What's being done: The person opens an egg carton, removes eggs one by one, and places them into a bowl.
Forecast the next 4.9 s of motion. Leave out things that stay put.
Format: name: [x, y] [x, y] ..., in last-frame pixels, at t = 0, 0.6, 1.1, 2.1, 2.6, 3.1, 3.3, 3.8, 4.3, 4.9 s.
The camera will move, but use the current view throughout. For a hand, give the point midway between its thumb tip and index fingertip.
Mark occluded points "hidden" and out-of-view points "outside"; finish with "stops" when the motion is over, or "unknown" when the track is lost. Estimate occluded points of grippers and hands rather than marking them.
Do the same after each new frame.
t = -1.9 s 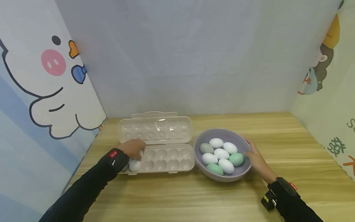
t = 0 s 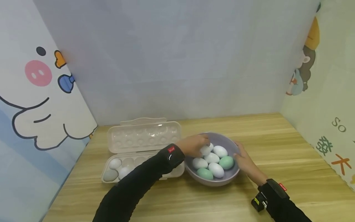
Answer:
white egg: [125, 173] [125, 173] [125, 172] [127, 171] [125, 163] [128, 154] [131, 153] [162, 145] [204, 157] [207, 163]
left hand: [201, 148] [203, 148] [168, 141] [128, 169] [128, 161] [130, 153] [134, 151] [162, 144] [200, 156] [204, 160]

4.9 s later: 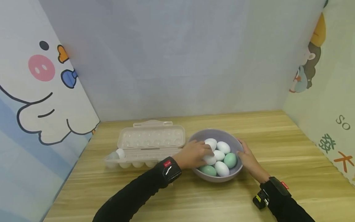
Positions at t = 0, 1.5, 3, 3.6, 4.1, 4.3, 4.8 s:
grey-green egg: [112, 159] hidden [215, 140] [226, 151] [224, 149] stops
left hand: [206, 157] [114, 154] [211, 139] [223, 148] [217, 142] [193, 136] [138, 136]

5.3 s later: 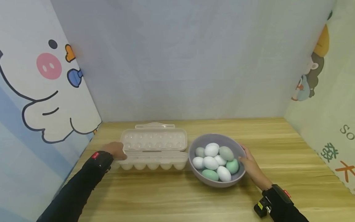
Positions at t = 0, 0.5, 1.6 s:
white egg: [123, 155] [124, 153] [227, 160]
left hand: [124, 152] [125, 152] [222, 158]

